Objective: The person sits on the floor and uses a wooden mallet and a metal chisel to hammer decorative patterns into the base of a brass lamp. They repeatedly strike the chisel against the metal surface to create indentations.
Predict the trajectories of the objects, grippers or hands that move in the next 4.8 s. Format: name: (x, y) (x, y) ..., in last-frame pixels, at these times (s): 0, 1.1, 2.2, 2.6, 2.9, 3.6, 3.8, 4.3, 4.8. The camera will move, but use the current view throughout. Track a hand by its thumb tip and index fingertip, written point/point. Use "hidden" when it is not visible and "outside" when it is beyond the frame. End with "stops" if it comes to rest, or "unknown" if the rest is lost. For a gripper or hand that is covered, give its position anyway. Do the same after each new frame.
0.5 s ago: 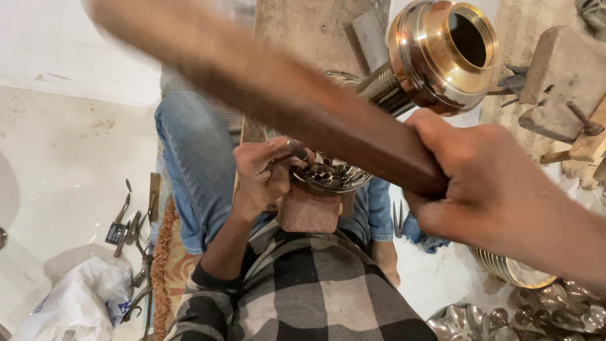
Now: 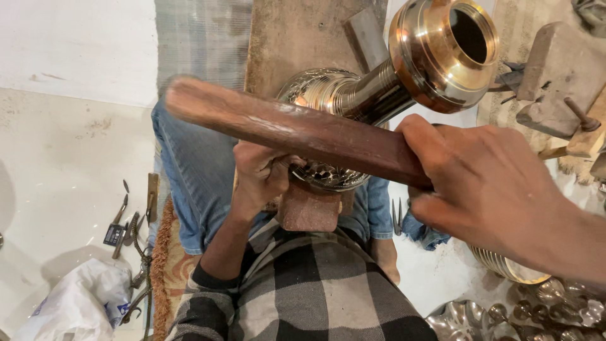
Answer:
wooden mallet: (308, 134) (314, 122) (328, 127) (351, 101) (429, 69) (343, 99) (344, 113) (341, 88) (332, 93)
small metal chisel: hidden (305, 151) (305, 147) (319, 134) (318, 133) (316, 136) (316, 139) (321, 136) (319, 141)
left hand: (276, 153)/(300, 143) (291, 139)/(305, 129) (286, 144)/(303, 132) (296, 136)/(315, 113) (297, 138)/(312, 118) (293, 139)/(315, 117) (293, 142)/(317, 117) (294, 139)/(317, 122) (288, 144)/(323, 123)
right hand: (432, 192)/(433, 155) (444, 188)/(445, 149) (435, 201)/(442, 162) (413, 188)/(421, 165) (428, 170)/(438, 152) (426, 198)/(436, 158) (426, 201)/(435, 163) (428, 189)/(442, 166) (423, 198)/(435, 169)

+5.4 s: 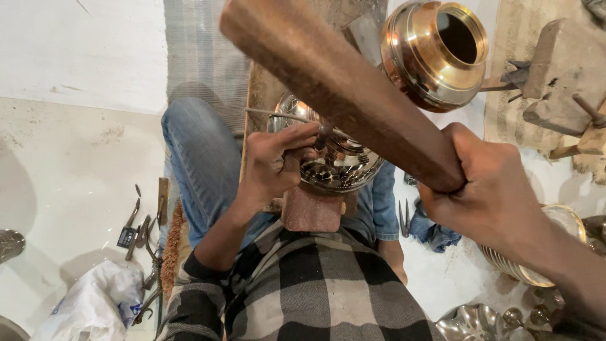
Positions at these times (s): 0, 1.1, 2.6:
wooden mallet: (346, 93) (408, 161) (431, 175)
left hand: (299, 142)/(318, 123) (308, 146)/(346, 127) (313, 148)/(350, 138)
right hand: (423, 191)/(435, 164) (444, 195)/(456, 178) (438, 208)/(448, 197)

